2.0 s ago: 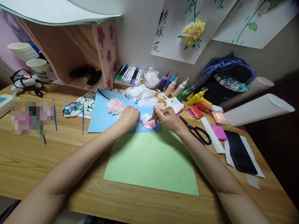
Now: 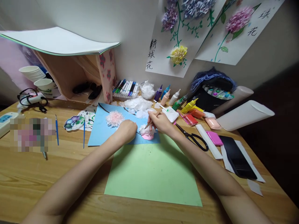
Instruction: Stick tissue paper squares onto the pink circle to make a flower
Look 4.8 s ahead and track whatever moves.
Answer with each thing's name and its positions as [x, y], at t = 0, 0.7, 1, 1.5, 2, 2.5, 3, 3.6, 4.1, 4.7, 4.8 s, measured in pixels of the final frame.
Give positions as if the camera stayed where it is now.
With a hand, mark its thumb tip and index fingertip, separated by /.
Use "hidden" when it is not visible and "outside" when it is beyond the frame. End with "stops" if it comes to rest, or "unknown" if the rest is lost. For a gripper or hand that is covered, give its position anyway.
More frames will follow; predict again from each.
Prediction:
wooden craft stick: [153, 119] [166, 126] [166, 126] [168, 133] [167, 133] [167, 133] [166, 133] [166, 134] [170, 132] [170, 126] [171, 128]
white tissue paper square: hidden [137, 108] [142, 114] [156, 125] [153, 114] [155, 126] [153, 128] [156, 129] [157, 127] [158, 121] [159, 122]
white tissue paper square: hidden hidden hidden hidden hidden hidden hidden hidden [153, 111] [149, 84] [152, 85]
left hand: [133, 128]/[134, 130] [139, 114]/[139, 115] [143, 114]/[142, 115] [161, 125]/[156, 123] [157, 119]/[152, 115] [161, 129]/[159, 126] [159, 121]/[156, 123] [161, 127]/[156, 130] [153, 109]/[149, 111] [148, 81]/[151, 80] [150, 82]/[152, 81]
right hand: [147, 112]/[149, 123] [173, 115]/[169, 125] [173, 115]/[168, 126] [158, 131]/[161, 128] [155, 132]/[160, 131] [157, 131]/[161, 130] [155, 132]/[160, 131] [156, 133]/[160, 132] [159, 128]/[164, 128] [161, 122]/[165, 123] [161, 123]/[165, 124]

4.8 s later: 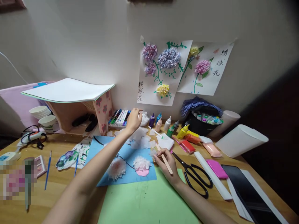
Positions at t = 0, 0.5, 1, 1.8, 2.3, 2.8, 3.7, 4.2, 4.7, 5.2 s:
wooden craft stick: [165, 161] [159, 179] [161, 187] [155, 183] [149, 159] [153, 150] [158, 163] [165, 181] [160, 188] [157, 182]
white tissue paper square: [153, 153] [146, 171] [142, 174] [143, 170] [141, 165] [143, 163] hidden hidden hidden hidden
white tissue paper square: hidden hidden hidden hidden hidden hidden [141, 166] [146, 180] [142, 173] [142, 170]
left hand: [142, 114]/[144, 112] [143, 173]/[143, 177] [139, 177]/[139, 179] [129, 165]/[134, 157] [129, 166]/[134, 157] [127, 168]/[134, 158] [135, 165]/[134, 157] [143, 179]/[140, 182] [138, 167]/[137, 166] [122, 165]/[132, 157]
right hand: [154, 156]/[159, 156] [149, 176]/[152, 176] [157, 182]/[152, 190] [148, 176]/[148, 186] [144, 150]/[146, 165] [145, 142]/[149, 157] [146, 164]/[150, 160] [161, 174]/[160, 185] [154, 182]/[156, 194] [152, 176]/[153, 188]

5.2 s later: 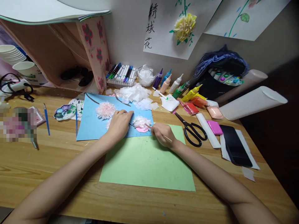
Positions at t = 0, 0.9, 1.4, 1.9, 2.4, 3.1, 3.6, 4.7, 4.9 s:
wooden craft stick: [159, 133] [160, 134] [150, 112] [162, 130] [157, 119] [169, 108] [161, 133] [171, 138] [165, 139]
white tissue paper square: hidden hidden hidden hidden hidden hidden [131, 110] [146, 132] [144, 130]
left hand: [123, 120]/[133, 115] [125, 120]/[133, 114] [125, 120]/[132, 114] [125, 121]/[132, 115] [125, 121]/[132, 115] [125, 119]/[132, 114] [129, 111]/[129, 112] [145, 131]/[142, 132] [141, 129]/[139, 131]
right hand: [155, 128]/[154, 137] [155, 128]/[154, 137] [144, 105]/[148, 118] [157, 123]/[158, 137] [151, 110]/[153, 124] [161, 99]/[162, 114] [158, 123]/[158, 138] [176, 128]/[167, 144] [165, 131]/[160, 145]

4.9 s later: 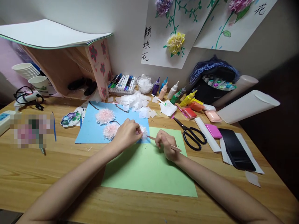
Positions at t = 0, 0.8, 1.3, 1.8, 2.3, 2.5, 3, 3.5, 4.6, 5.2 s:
wooden craft stick: [164, 143] [158, 137] [146, 120] [166, 129] [153, 118] [160, 119] [163, 132] [162, 140] [148, 121] [163, 131]
white tissue paper square: [144, 135] [141, 132] [139, 130] [141, 129] hidden hidden hidden hidden hidden hidden
white tissue paper square: hidden hidden hidden [151, 113] [147, 112] [150, 117] [148, 132] [145, 132] [140, 130] [141, 130]
left hand: [141, 134]/[139, 136] [128, 118]/[130, 111] [126, 121]/[131, 115] [125, 122]/[132, 115] [124, 121]/[131, 115] [133, 120]/[134, 117] [144, 134]/[141, 137] [143, 129]/[139, 133] [125, 121]/[134, 117] [125, 123]/[133, 118]
right hand: [163, 135]/[159, 148] [152, 130]/[152, 142] [135, 116]/[144, 126] [164, 119]/[164, 134] [150, 117]/[150, 118] [152, 121]/[155, 120] [156, 131]/[157, 134] [158, 134]/[156, 144] [140, 115]/[148, 128] [159, 122]/[161, 138]

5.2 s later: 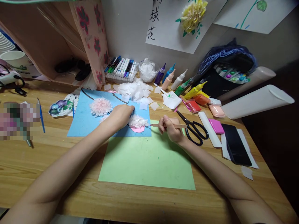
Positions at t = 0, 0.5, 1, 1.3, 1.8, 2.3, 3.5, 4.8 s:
wooden craft stick: [167, 126] [162, 110] [167, 123] [166, 126] [163, 135] [161, 132] [166, 115] [155, 114]
white tissue paper square: [154, 106] [153, 105] [150, 127] [150, 129] [146, 127] [143, 125] [140, 125] hidden
left hand: [123, 114]/[133, 110] [122, 114]/[132, 110] [148, 126]/[146, 118] [149, 127]/[147, 129] [144, 120]/[142, 120] [130, 112]/[135, 109] [123, 116]/[136, 111] [119, 123]/[134, 113]
right hand: [163, 116]/[164, 133] [155, 110]/[157, 109] [155, 125]/[160, 123] [157, 127]/[158, 127] [160, 130]/[157, 140] [158, 126]/[155, 137] [162, 110]/[160, 118] [148, 116]/[146, 112]

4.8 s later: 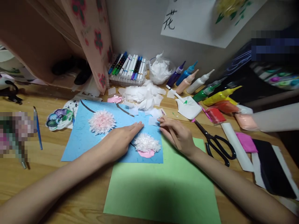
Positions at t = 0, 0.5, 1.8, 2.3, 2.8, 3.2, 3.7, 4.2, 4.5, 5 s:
wooden craft stick: [171, 129] [170, 130] [165, 156] [180, 171] [170, 161] [167, 156] [156, 125] [179, 109] [163, 113] [184, 111]
white tissue paper square: [155, 119] [153, 119] [148, 151] [149, 145] [152, 143] [149, 140] [147, 138] [150, 136] hidden hidden
white tissue paper square: hidden hidden hidden hidden hidden hidden hidden [159, 111] [155, 108] [163, 115]
left hand: [126, 138]/[143, 125] [133, 134]/[142, 123] [144, 157]/[139, 152] [144, 145]/[139, 146] [146, 145]/[140, 144] [145, 156]/[142, 151] [144, 154]/[141, 152] [143, 153]/[141, 153] [143, 153]/[141, 153] [143, 153]/[140, 156]
right hand: [162, 130]/[160, 126] [159, 127]/[160, 128] [157, 154]/[157, 157] [177, 167]/[163, 166] [161, 153]/[156, 158] [161, 149]/[157, 155] [147, 115]/[151, 133] [167, 109]/[166, 110] [158, 114]/[157, 113] [170, 111]/[174, 109]

